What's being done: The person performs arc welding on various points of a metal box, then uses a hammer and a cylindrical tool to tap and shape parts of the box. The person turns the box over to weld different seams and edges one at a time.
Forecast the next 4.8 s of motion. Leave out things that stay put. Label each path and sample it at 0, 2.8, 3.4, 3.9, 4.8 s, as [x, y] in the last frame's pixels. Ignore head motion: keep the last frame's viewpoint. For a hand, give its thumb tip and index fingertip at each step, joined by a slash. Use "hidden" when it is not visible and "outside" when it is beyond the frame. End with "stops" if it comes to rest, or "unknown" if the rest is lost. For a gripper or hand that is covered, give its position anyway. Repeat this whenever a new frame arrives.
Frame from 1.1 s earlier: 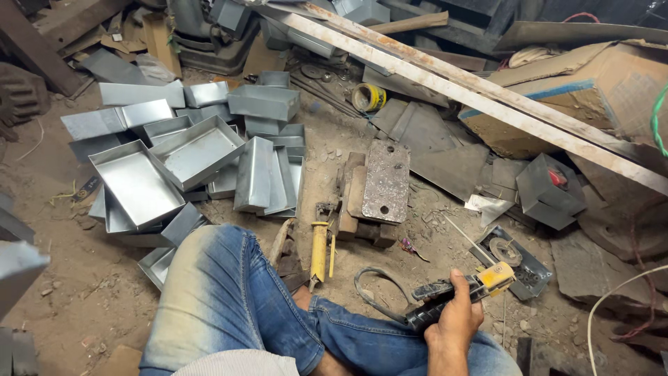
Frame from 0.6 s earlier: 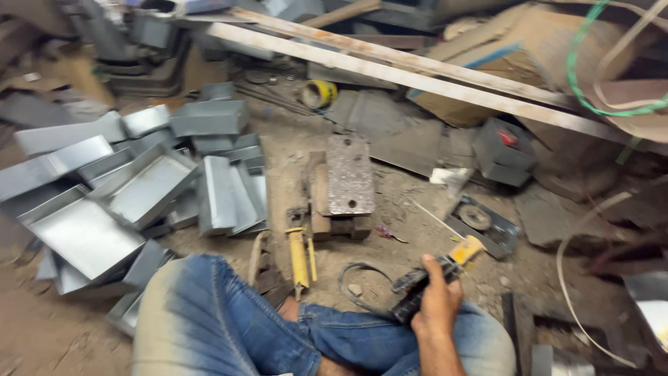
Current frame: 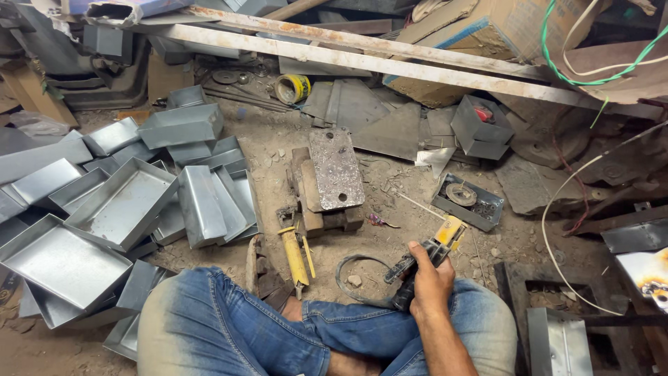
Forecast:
open galvanized sheet metal box: [65, 262] [104, 172] [323, 161] [316, 158] [325, 151]
left hand: [38, 313]/[49, 318] [66, 200]/[55, 177] [302, 147]/[319, 132] [310, 171]/[321, 132] [316, 175]/[323, 138]
right hand: [415, 243]/[421, 249] [415, 241]/[421, 245] [412, 246]/[422, 249] [396, 251]/[413, 253] [404, 262]/[422, 258]

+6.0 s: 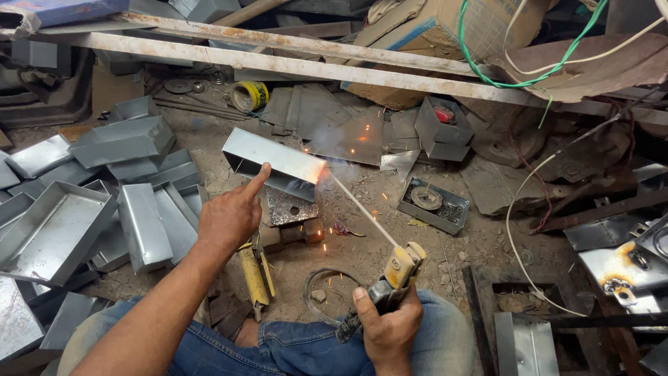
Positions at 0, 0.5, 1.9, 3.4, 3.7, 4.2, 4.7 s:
left hand: [254, 202]/[267, 163] [252, 203]/[267, 162] [251, 205]/[266, 163] [257, 215]/[250, 164] [311, 330]/[306, 283] [306, 367]/[299, 322] [306, 367]/[299, 325]
right hand: [358, 289]/[380, 285] [351, 291]/[371, 287] [350, 291]/[371, 289] [357, 284]/[379, 280] [355, 280]/[374, 279] [355, 281]/[374, 279] [356, 283]/[373, 271]

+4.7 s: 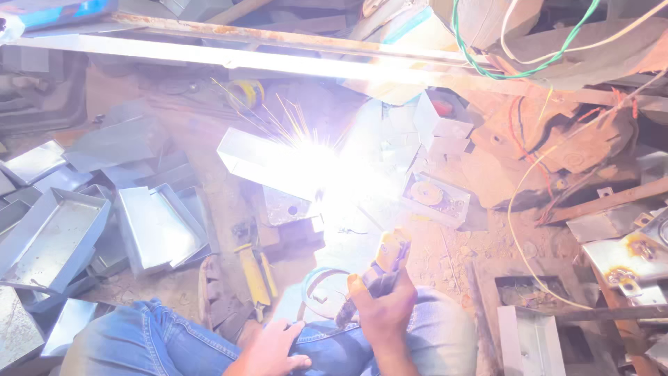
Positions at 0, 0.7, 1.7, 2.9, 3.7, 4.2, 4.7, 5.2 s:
yellow and black welding electrode holder: [384, 273] [393, 268] [398, 268] [398, 267] [389, 257] stops
left hand: [308, 366]/[301, 324] [306, 367]/[303, 324] [309, 367]/[284, 327] stops
right hand: [354, 280]/[371, 267] [362, 271]/[384, 267] [366, 272]/[381, 271] [365, 273]/[381, 270] [359, 261]/[374, 259] [359, 261]/[373, 256] [365, 259]/[382, 257] [362, 261]/[379, 260]

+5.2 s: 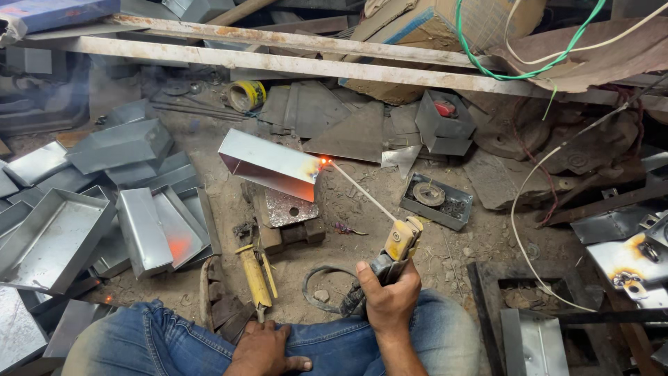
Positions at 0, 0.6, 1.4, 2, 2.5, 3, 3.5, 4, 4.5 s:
yellow and black welding electrode holder: [392, 259] [399, 261] [412, 262] stops
open galvanized sheet metal box: [269, 165] [269, 165] [264, 165] [279, 217] [286, 270] [286, 272] [279, 272] [260, 199] [267, 183]
left hand: [310, 370]/[286, 328] [311, 365]/[287, 325] [263, 163]/[264, 157] [245, 192]/[246, 189] [250, 234]/[245, 227] [257, 233]/[249, 231] [253, 236]/[244, 236] [248, 171]/[254, 173] [268, 151]/[271, 154]
right hand: [363, 265]/[379, 264] [368, 268]/[383, 269] [381, 265]/[395, 258] [391, 263]/[402, 260] [392, 263]/[401, 260] [391, 263]/[401, 259] [393, 263]/[401, 258] [394, 258]/[401, 257] [392, 257]/[399, 256]

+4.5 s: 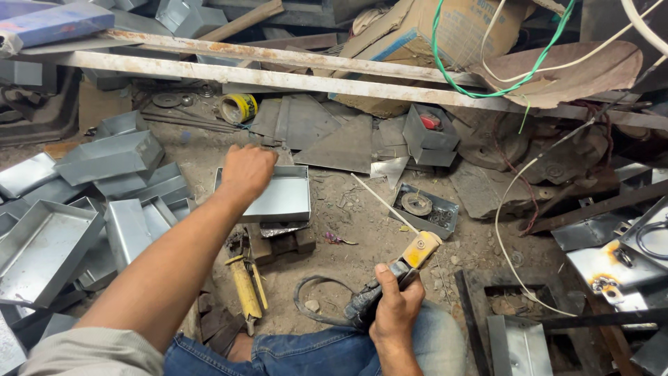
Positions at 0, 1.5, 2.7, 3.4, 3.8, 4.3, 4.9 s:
yellow and black welding electrode holder: [404, 268] [401, 267] [403, 267] [399, 267] [397, 266] [394, 264] [370, 264]
open galvanized sheet metal box: [264, 194] [267, 212] [284, 164] [286, 166] [287, 165] [291, 165] [283, 164]
left hand: [265, 164]/[269, 166] [283, 206]/[312, 175] [295, 185]/[290, 158] [275, 159]/[267, 174] [280, 154]/[269, 174] [282, 157]/[272, 183] [251, 182]/[237, 177]
right hand: [383, 267]/[390, 266] [381, 267]/[386, 267] [381, 267]/[386, 266] [379, 267]/[385, 267] [378, 267]/[385, 267] [377, 262]/[386, 261] [383, 243]/[376, 245]

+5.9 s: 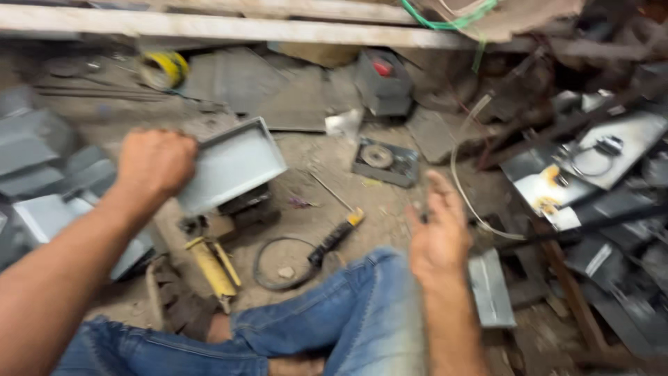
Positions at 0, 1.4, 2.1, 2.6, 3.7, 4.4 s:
metal hammer with hollow cylindrical head: hidden [469, 271] [307, 211] [312, 200] [274, 190] [318, 197]
left hand: [183, 158]/[182, 163] [200, 158]/[207, 144] [212, 142]/[209, 139] [214, 141]/[212, 136] [205, 172]/[208, 148] [209, 179]/[178, 151]
right hand: [435, 204]/[436, 184] [477, 294]/[467, 289] [311, 231]/[299, 233] [317, 224]/[305, 224] [287, 219]/[273, 218] [323, 224]/[312, 222]

